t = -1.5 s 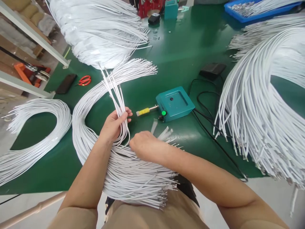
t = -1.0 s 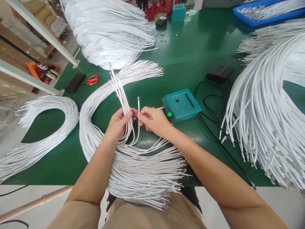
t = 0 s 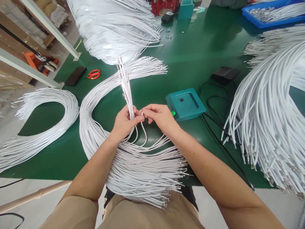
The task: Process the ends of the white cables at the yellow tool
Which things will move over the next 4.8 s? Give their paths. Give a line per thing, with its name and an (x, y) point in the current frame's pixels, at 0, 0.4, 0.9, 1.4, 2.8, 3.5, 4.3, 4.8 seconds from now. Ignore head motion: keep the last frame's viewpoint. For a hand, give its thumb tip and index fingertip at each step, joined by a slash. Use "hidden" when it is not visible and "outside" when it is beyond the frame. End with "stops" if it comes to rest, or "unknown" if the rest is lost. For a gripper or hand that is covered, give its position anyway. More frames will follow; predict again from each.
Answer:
small bunch of white cables: (131, 107) (130, 108) (132, 109) (130, 108) (133, 109) (135, 109) (137, 109) (132, 108)
white cable: (145, 132) (142, 133) (144, 134) (143, 132) (144, 133) (145, 132) (146, 132) (145, 139)
left hand: (144, 118)/(135, 113) (144, 116)/(135, 113) (145, 119)/(137, 115) (142, 116)/(136, 111) (142, 119)/(142, 108) (144, 116)/(143, 107) (145, 117)/(144, 109) (142, 116)/(140, 106)
right hand: (142, 111)/(142, 113) (142, 112)/(148, 116) (142, 106)/(150, 118) (142, 109)/(141, 111) (143, 105)/(142, 111) (155, 108)/(152, 107) (159, 104)/(157, 99) (140, 125)/(141, 124)

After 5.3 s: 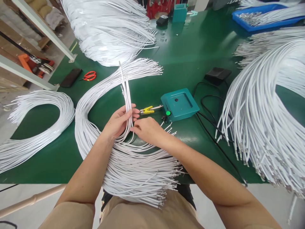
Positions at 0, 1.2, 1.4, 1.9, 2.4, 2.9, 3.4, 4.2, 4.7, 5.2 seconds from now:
small bunch of white cables: (128, 106) (127, 108) (126, 108) (128, 110) (126, 109) (129, 109) (129, 107) (136, 108) (130, 107) (129, 106)
left hand: (133, 111)/(135, 106) (140, 121)/(131, 114) (141, 119)/(131, 114) (143, 120)/(132, 115) (140, 118)/(131, 113) (140, 118)/(138, 107) (138, 116)/(137, 107) (143, 118)/(141, 109) (140, 117)/(137, 108) (135, 112)/(135, 108)
right hand: (131, 129)/(136, 133) (133, 114)/(137, 114) (136, 111)/(137, 113) (136, 103)/(138, 113) (137, 107)/(137, 113) (138, 110)/(138, 114) (149, 107)/(148, 107) (155, 109)/(150, 109) (153, 103)/(154, 97) (135, 142)/(138, 144)

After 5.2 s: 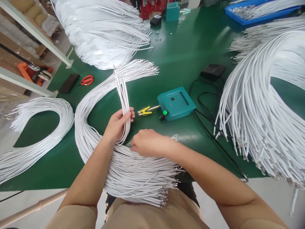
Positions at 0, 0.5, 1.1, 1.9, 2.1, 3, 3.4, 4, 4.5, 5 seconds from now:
small bunch of white cables: (125, 107) (119, 106) (123, 109) (124, 111) (123, 110) (129, 109) (130, 109) (133, 109) (128, 109) (124, 108)
white cable: hidden (134, 129) (139, 134) (138, 134) (138, 133) (138, 134) (140, 134) (141, 134) (140, 133) hidden
left hand: (132, 113)/(132, 109) (129, 112)/(127, 110) (137, 121)/(129, 115) (138, 121)/(129, 117) (137, 119)/(129, 116) (136, 118)/(135, 107) (138, 118)/(136, 109) (141, 118)/(138, 111) (137, 117)/(134, 109) (129, 112)/(130, 109)
right hand: (134, 143)/(137, 145) (132, 122)/(136, 126) (132, 113)/(135, 115) (132, 106)/(137, 117) (134, 108)/(137, 116) (138, 112)/(138, 117) (150, 109)/(148, 109) (151, 108)/(148, 108) (149, 105)/(148, 101) (131, 140)/(136, 141)

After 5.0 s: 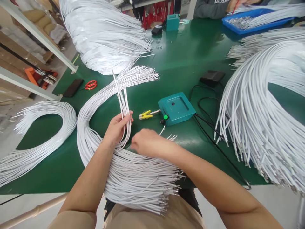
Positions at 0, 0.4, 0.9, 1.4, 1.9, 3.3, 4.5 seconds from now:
small bunch of white cables: (125, 112) (122, 111) (125, 114) (125, 114) (126, 115) (128, 113) (133, 114)
white cable: hidden (136, 133) (140, 138) (140, 139) (140, 139) (140, 138) (142, 137)
left hand: (130, 116)/(132, 113) (130, 116)/(129, 114) (138, 125)/(129, 119) (138, 122)/(130, 119) (139, 122)/(130, 120) (136, 120)/(134, 113) (141, 122)/(139, 114)
right hand: (132, 143)/(136, 145) (135, 124)/(137, 128) (131, 120)/(136, 120) (135, 117)/(140, 120) (134, 112)/(141, 121) (148, 112)/(145, 111) (156, 105)/(155, 98)

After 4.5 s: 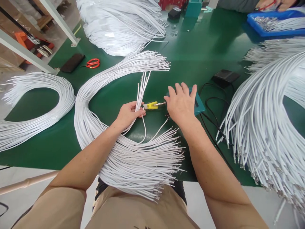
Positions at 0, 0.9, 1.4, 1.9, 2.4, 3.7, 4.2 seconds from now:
small bunch of white cables: (139, 102) (135, 100) (129, 98) (133, 101) stops
left hand: (146, 111)/(144, 104) (140, 107)/(141, 103) (137, 103)/(133, 101) (144, 111)/(137, 106) (145, 110)/(140, 107) (144, 110)/(138, 106) (142, 109)/(144, 101)
right hand: (165, 96)/(166, 88) (139, 117)/(142, 122) (138, 114)/(142, 120) (141, 103)/(144, 106) (143, 102)/(144, 105) (145, 99)/(144, 105) (144, 107)/(144, 110)

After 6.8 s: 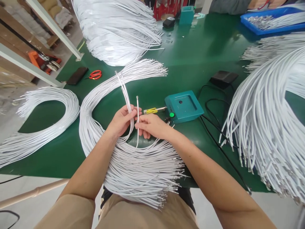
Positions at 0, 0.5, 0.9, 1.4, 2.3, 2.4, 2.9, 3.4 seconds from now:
small bunch of white cables: (129, 106) (133, 108) (131, 107) (134, 109) (132, 107) (134, 107) (135, 108) (136, 109)
white cable: (138, 128) (142, 133) (141, 133) (144, 136) (141, 133) stops
left hand: (136, 110)/(134, 111) (144, 119)/(137, 115) (143, 116)/(136, 114) (146, 120)/(138, 117) (143, 117)/(140, 109) (142, 117)/(142, 105) stops
right hand: (136, 124)/(140, 129) (141, 110)/(143, 111) (142, 109)/(143, 113) (141, 106)/(145, 115) (141, 112)/(141, 114) (141, 113)/(141, 114) (143, 111)/(142, 116) (141, 112)/(141, 114)

